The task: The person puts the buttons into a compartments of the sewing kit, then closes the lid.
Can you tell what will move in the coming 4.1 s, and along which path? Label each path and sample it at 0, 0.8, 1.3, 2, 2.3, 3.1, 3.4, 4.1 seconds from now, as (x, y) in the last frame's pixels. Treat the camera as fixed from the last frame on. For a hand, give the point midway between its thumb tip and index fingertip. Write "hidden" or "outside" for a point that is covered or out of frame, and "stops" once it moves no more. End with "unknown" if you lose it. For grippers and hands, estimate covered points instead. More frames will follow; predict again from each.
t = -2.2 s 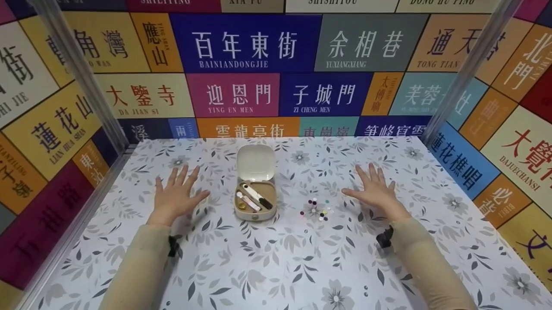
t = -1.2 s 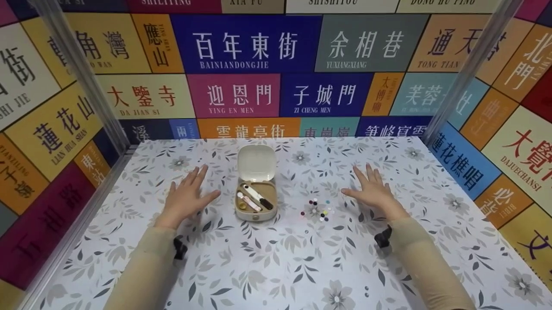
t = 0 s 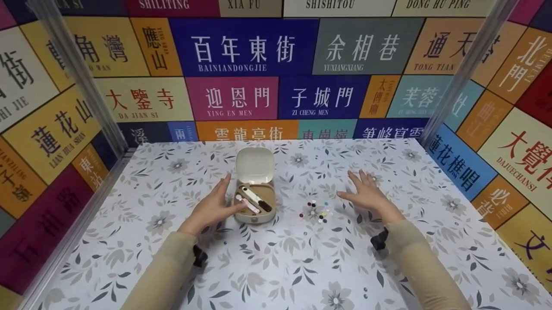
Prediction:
left hand: (244, 185) (253, 193) (253, 195) unknown
right hand: (349, 178) (342, 186) (335, 195) (334, 199) (332, 200) (332, 200) (334, 201) (337, 197)

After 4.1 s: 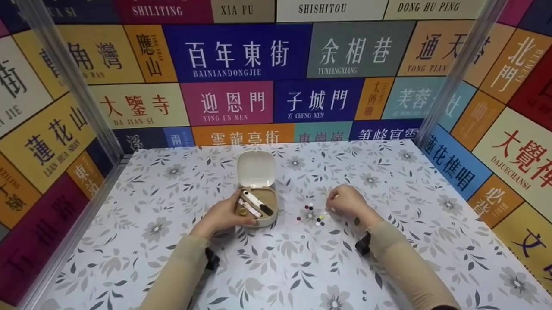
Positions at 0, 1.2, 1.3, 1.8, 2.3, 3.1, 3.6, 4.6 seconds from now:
small light blue button: (327, 205) (322, 197) (322, 197) (320, 194) (317, 191) (311, 190) (306, 190) (302, 191)
right hand: (334, 200) (328, 192) (327, 192) (325, 188) (322, 186) (316, 185) (309, 185) (307, 185)

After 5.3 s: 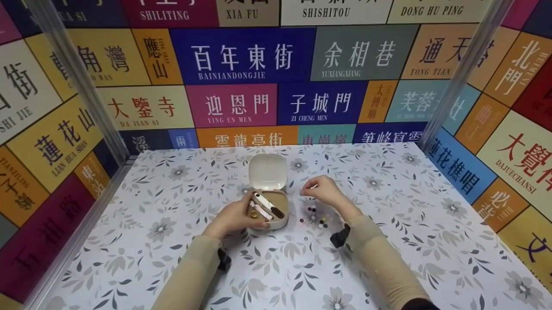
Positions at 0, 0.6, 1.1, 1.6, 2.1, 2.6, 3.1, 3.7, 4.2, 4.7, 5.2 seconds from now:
small light blue button: (302, 194) (295, 196) (290, 198) (287, 199) (284, 204) stops
right hand: (307, 189) (301, 191) (295, 192) (292, 195) (289, 200) (289, 201) (288, 200) (310, 197) (327, 202) (333, 207) (333, 210)

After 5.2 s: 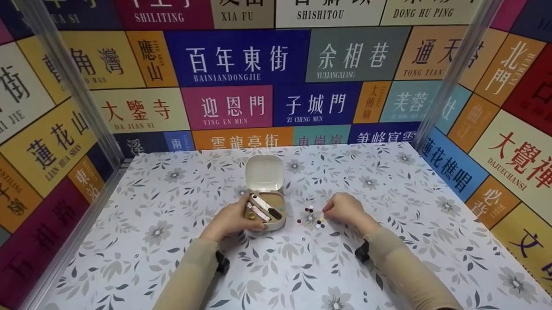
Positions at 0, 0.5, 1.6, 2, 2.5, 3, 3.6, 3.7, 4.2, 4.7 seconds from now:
small white button: (325, 216) (325, 215) (323, 201) (323, 200) (321, 198) (321, 195) (318, 194) (317, 194) (313, 195) (309, 194)
right hand: (330, 210) (333, 212) (329, 195) (328, 194) (327, 192) (326, 190) (323, 188) (322, 188) (318, 188) (315, 189)

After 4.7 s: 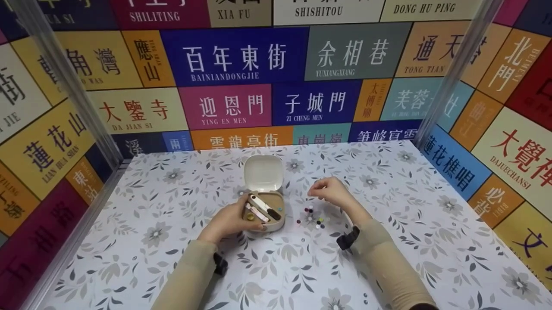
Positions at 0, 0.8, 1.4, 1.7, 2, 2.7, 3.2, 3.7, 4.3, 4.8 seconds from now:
small white button: (309, 195) (302, 195) (295, 197) (291, 198) (288, 199) (283, 199) (282, 199) (281, 200) (278, 203) (277, 204)
right hand: (314, 189) (307, 190) (300, 192) (296, 193) (294, 194) (289, 195) (287, 195) (285, 197) stops

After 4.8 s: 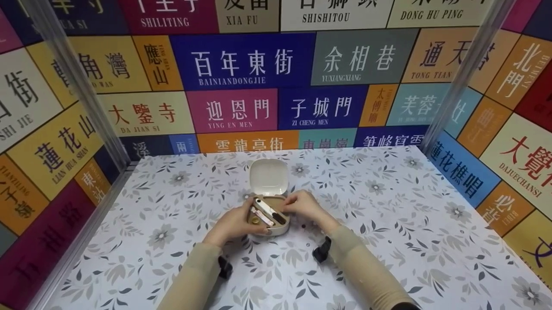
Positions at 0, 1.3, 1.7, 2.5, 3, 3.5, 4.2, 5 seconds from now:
right hand: (288, 204) (299, 200) (311, 198) (332, 208) (337, 214) (338, 219) (341, 221) (337, 215)

